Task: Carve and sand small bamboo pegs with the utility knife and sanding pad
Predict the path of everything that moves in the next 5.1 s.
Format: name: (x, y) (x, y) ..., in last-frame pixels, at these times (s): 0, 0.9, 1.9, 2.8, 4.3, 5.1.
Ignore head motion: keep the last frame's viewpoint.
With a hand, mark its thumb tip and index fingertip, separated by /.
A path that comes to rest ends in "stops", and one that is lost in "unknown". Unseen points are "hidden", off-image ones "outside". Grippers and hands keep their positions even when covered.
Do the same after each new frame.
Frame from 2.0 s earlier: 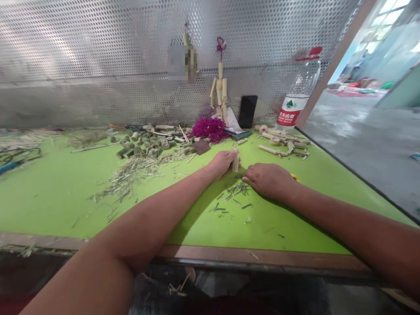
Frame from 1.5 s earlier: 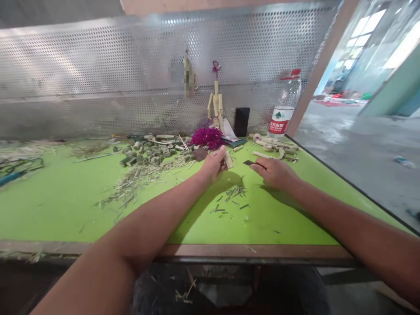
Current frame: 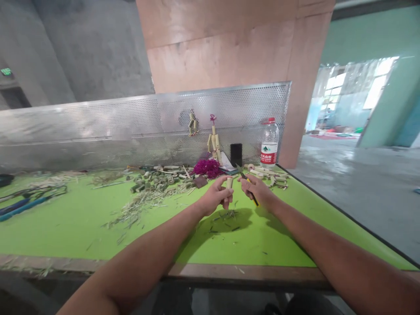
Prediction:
yellow and black utility knife: (249, 184) (240, 193) (246, 181) (241, 193) (248, 184) (241, 192)
right hand: (239, 181)/(239, 183) (233, 194)/(239, 197) (244, 180)/(249, 183) (233, 194)/(239, 197) (241, 184)/(245, 186) (234, 194)/(240, 195)

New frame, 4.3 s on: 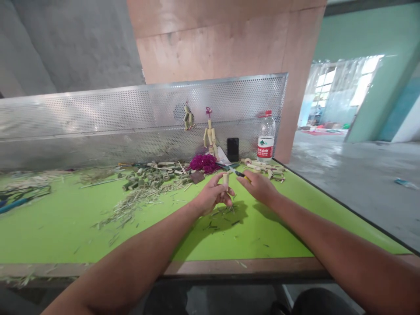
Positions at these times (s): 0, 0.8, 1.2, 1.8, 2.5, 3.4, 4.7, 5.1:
yellow and black utility knife: (246, 178) (239, 186) (241, 181) (239, 186) (252, 168) (241, 181) (238, 186) (259, 165)
left hand: (230, 185)/(228, 173) (233, 186)/(230, 178) (233, 185)/(231, 178) (227, 183)/(228, 174) (235, 193)/(235, 179) (233, 184)/(230, 182) (229, 185)/(229, 182) (230, 191)/(234, 178)
right hand: (239, 177)/(243, 180) (233, 187)/(238, 189) (235, 181)/(240, 181) (231, 188)/(236, 191) (249, 169)/(251, 174) (236, 182)/(241, 182) (230, 187)/(235, 188) (253, 166)/(256, 173)

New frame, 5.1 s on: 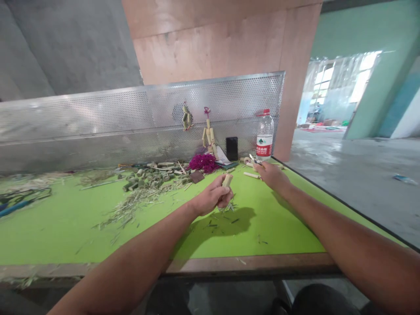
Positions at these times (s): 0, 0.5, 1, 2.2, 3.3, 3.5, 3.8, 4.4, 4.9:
short pale bamboo peg: (226, 182) (222, 180) (224, 180) (225, 184) (222, 178) stops
yellow and black utility knife: (257, 164) (236, 184) (242, 173) (259, 165) (237, 183) (236, 184) (238, 180) (236, 177) (236, 174)
left hand: (228, 190)/(232, 177) (225, 188)/(226, 182) (228, 189)/(230, 184) (227, 186)/(233, 179) (226, 179)/(229, 183) (227, 181)/(225, 190) (228, 180)/(223, 188) (225, 176)/(226, 180) (228, 177)/(226, 181)
right hand: (252, 165)/(255, 172) (229, 186)/(235, 189) (242, 172)/(246, 177) (252, 166)/(255, 172) (230, 184)/(233, 186) (230, 186)/(233, 187) (232, 183)/(237, 183) (230, 177)/(237, 177) unknown

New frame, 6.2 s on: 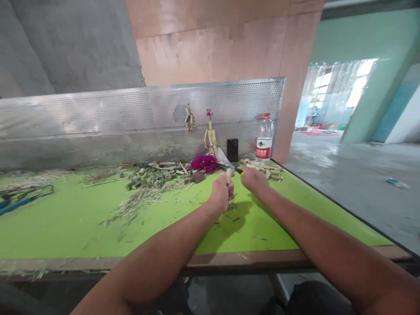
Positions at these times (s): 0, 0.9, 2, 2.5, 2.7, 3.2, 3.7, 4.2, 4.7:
yellow and black utility knife: (242, 173) (239, 178) (239, 177) (236, 183) (241, 178) (238, 181) (241, 178) (237, 182) (244, 174)
left hand: (225, 172)/(234, 175) (223, 172)/(229, 178) (223, 171)/(229, 179) (220, 171)/(224, 177) (224, 172)/(227, 178) (222, 171)/(226, 177) (227, 173)/(229, 178) (222, 172)/(227, 177) (228, 173)/(232, 178)
right hand: (245, 176)/(242, 174) (241, 181)/(237, 180) (233, 179)/(230, 172) (238, 184)/(235, 184) (243, 179)/(240, 178) (239, 182)/(236, 180) (244, 179)/(240, 178) (239, 183)/(236, 182) (250, 177)/(248, 176)

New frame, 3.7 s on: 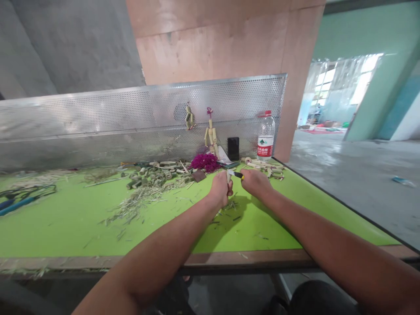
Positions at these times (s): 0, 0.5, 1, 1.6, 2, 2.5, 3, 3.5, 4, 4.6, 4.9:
right hand: (245, 177)/(241, 176) (239, 182)/(236, 181) (251, 175)/(248, 175) (238, 184)/(235, 184) (243, 179)/(240, 178) (243, 176)/(240, 173) (241, 180)/(238, 179) (238, 173)/(238, 169) (233, 180)/(233, 179) (234, 184)/(233, 184) (238, 183)/(234, 181)

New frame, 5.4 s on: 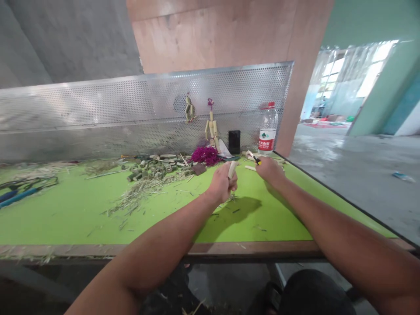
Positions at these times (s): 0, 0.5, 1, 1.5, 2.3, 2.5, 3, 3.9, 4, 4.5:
yellow and black utility knife: (259, 162) (239, 173) (249, 165) (240, 170) (244, 169) (244, 168) (256, 161) (243, 170) (242, 170) (260, 159)
left hand: (231, 163)/(238, 166) (225, 161)/(230, 168) (222, 159)/(231, 167) (227, 161)/(232, 168) (230, 160)/(231, 167) (231, 160)/(231, 167) (236, 160)/(238, 170) (235, 164)/(237, 165) (236, 165)/(235, 167) (239, 165)/(242, 166)
right hand: (256, 164)/(255, 161) (240, 174)/(235, 170) (246, 165)/(246, 160) (243, 171)/(238, 168) (246, 170)/(241, 166) (246, 170)/(241, 167) (254, 161)/(255, 160) (242, 171)/(239, 167) (244, 171)/(239, 169) (259, 164)/(259, 164)

